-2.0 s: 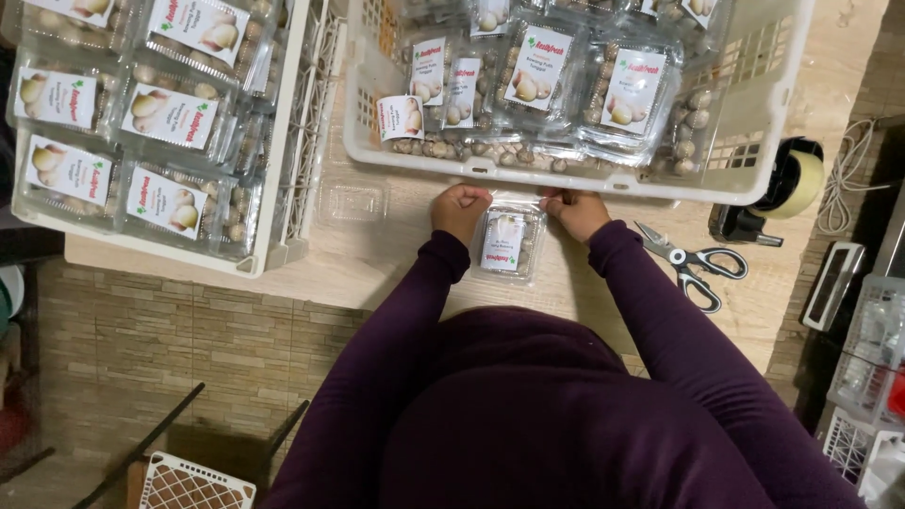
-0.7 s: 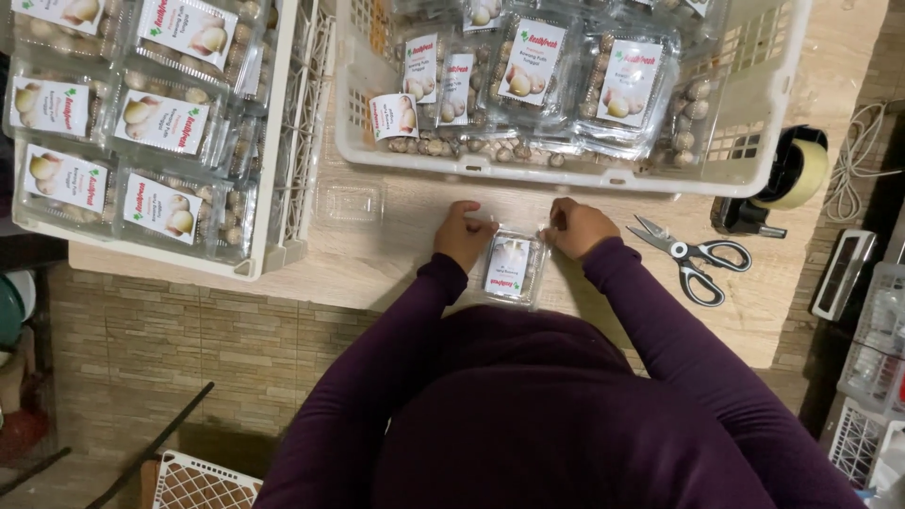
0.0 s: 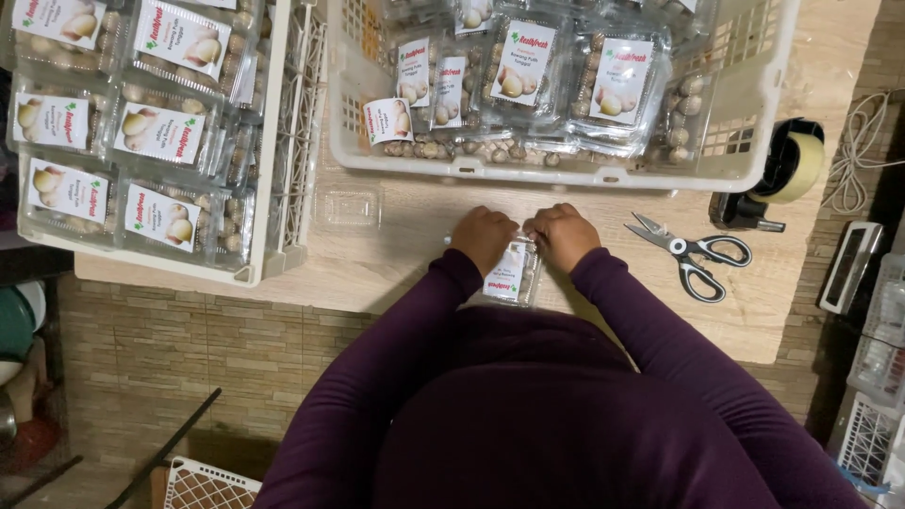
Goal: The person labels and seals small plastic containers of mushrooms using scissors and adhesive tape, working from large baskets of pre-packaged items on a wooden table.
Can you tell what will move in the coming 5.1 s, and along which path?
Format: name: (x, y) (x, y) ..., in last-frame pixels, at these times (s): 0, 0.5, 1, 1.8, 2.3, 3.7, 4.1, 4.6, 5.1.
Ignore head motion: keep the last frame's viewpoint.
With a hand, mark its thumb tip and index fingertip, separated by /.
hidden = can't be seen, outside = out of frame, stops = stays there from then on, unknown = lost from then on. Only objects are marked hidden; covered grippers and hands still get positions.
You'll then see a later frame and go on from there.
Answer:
labeled clear plastic container: (509, 270) (504, 278) (504, 281) (494, 266) (524, 262) (516, 286) (513, 287) (514, 285) (547, 310)
black and white scissors: (686, 250) (686, 250) (686, 250) (645, 275) (610, 283) (618, 294) (616, 293) (621, 290) (618, 227)
left hand: (512, 236)/(512, 236) (492, 242)/(492, 247) (507, 249)/(498, 245) (482, 248)/(476, 242) (510, 240)/(509, 222) (519, 258)/(517, 236) (519, 259)/(519, 238) (522, 256)/(523, 236) (562, 281)/(562, 251)
right hand: (532, 239)/(532, 237) (530, 249)/(533, 250) (548, 239)/(548, 234) (647, 318)/(649, 273) (600, 308)/(588, 271) (625, 311)/(594, 289) (621, 312)/(591, 289) (625, 306)/(593, 290) (590, 274)/(595, 227)

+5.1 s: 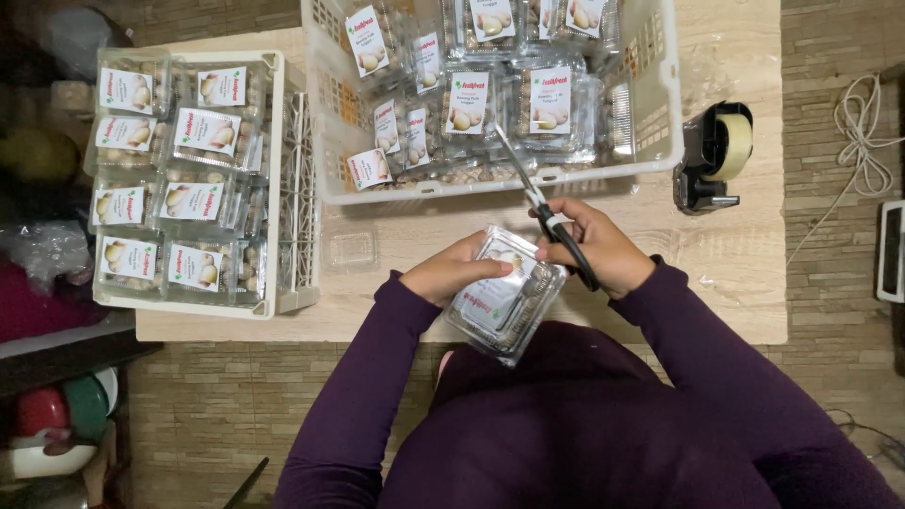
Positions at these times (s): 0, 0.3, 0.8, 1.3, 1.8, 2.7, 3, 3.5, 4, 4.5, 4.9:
labeled clear plastic container: (505, 294) (500, 235) (489, 210) (486, 225) (451, 211) (455, 219) (448, 226) (462, 241) (516, 276) (537, 250) (510, 251)
black and white scissors: (543, 208) (583, 197) (600, 159) (598, 156) (561, 241) (555, 244) (551, 257) (566, 255) (662, 267) (661, 253) (661, 253)
left hand: (513, 267)/(518, 245) (391, 197)/(487, 193) (479, 227)/(483, 209) (484, 244)/(482, 217) (446, 226)/(449, 201) (451, 238)/(448, 207) (440, 241)/(438, 207) (458, 265)/(455, 220) (525, 282)/(521, 261) (556, 239)/(553, 216) (724, 209)/(708, 200)
right hand: (531, 254)/(533, 215) (543, 217)/(562, 177) (556, 196)/(588, 163) (555, 199)/(581, 164) (563, 270)/(550, 247) (559, 272)/(544, 257) (559, 282)/(542, 266) (562, 285)/(553, 259) (662, 294)/(670, 265) (728, 190)/(721, 191) (721, 185)/(718, 187)

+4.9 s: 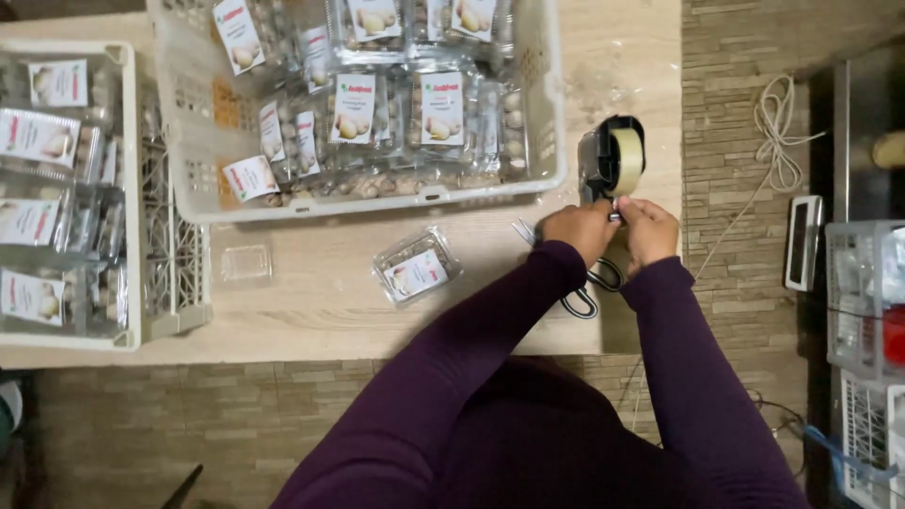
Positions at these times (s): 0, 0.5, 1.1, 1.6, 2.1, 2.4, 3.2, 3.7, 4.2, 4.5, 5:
labeled clear plastic container: (416, 267) (416, 267) (416, 267) (416, 267) (416, 267) (416, 267) (416, 267) (416, 267) (416, 267) (416, 267) (423, 291)
strip of clear tape: (617, 206) (627, 254) (613, 259) (605, 269) (493, 259) (457, 267) (448, 253) (443, 245) (443, 246) (444, 246) (443, 255)
left hand: (617, 225)/(606, 214) (614, 223)/(603, 212) (617, 233)/(611, 232) (605, 240)/(601, 235) (478, 234)/(470, 231) (442, 244)/(435, 240) (430, 231)/(432, 232) (419, 226)/(422, 226) (422, 227)/(423, 224) (422, 229)/(425, 225) (417, 243)/(401, 228)
right hand: (620, 198)/(619, 199) (629, 284)/(624, 286) (616, 286)/(608, 289) (611, 291)/(607, 289) (507, 283)/(510, 277) (478, 284)/(474, 278) (461, 275)/(461, 269) (458, 260)/(460, 250) (459, 263)/(457, 261) (462, 263)/(460, 263) (463, 266)/(466, 266)

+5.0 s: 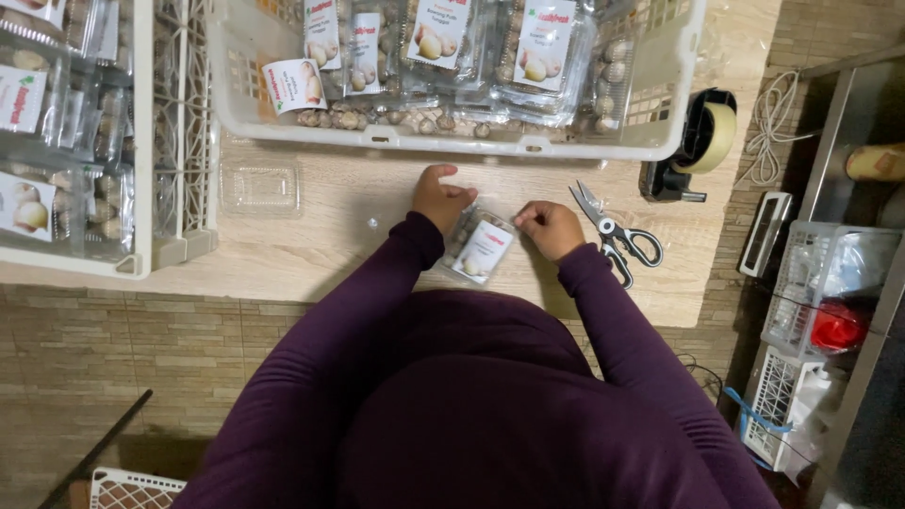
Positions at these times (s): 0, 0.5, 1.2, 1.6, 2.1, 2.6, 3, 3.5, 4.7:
labeled clear plastic container: (482, 247) (482, 254) (488, 259) (482, 264) (478, 264) (473, 262) (481, 258) (496, 254) (499, 257)
black and white scissors: (611, 230) (611, 230) (611, 230) (611, 230) (611, 230) (611, 233) (600, 237) (547, 261) (533, 250)
strip of clear tape: (496, 209) (494, 217) (505, 221) (499, 229) (487, 229) hidden hidden hidden hidden
left hand: (472, 193)/(452, 173) (462, 207)/(438, 180) (488, 225)/(488, 222) (492, 230)/(485, 225) (472, 220)/(463, 221) (460, 215)/(453, 209) (494, 212)/(494, 221) (500, 210)/(505, 211) (503, 215)/(507, 213)
right hand: (515, 224)/(516, 224) (517, 225)/(528, 193) (513, 226)/(511, 219) (512, 232)/(512, 229) (509, 233)/(511, 230) (615, 266)/(637, 244) (598, 281)/(613, 242) (545, 285)/(547, 260) (524, 268)/(524, 253)

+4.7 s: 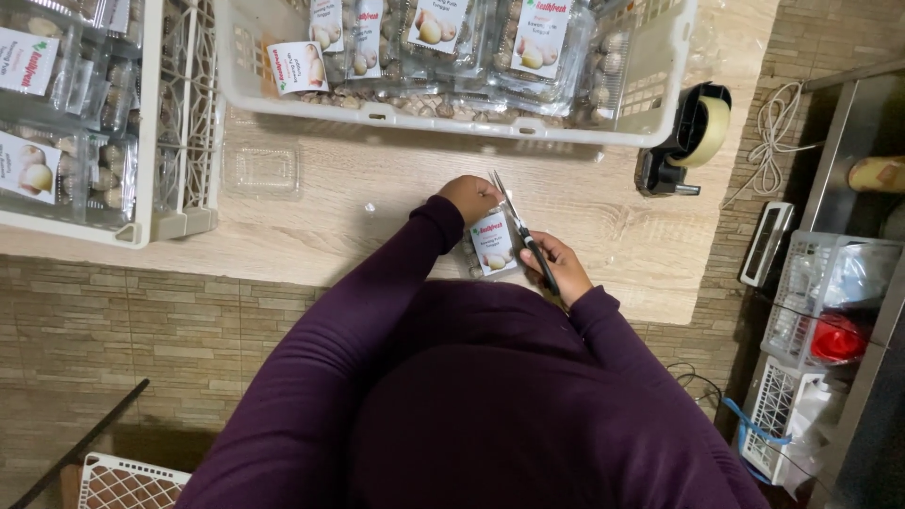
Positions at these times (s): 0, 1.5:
labeled clear plastic container: (492, 240) (487, 220)
black and white scissors: (526, 236) (476, 262)
left hand: (498, 201)/(502, 200) (439, 211)/(416, 231)
right hand: (517, 253)/(517, 240) (486, 269)/(483, 269)

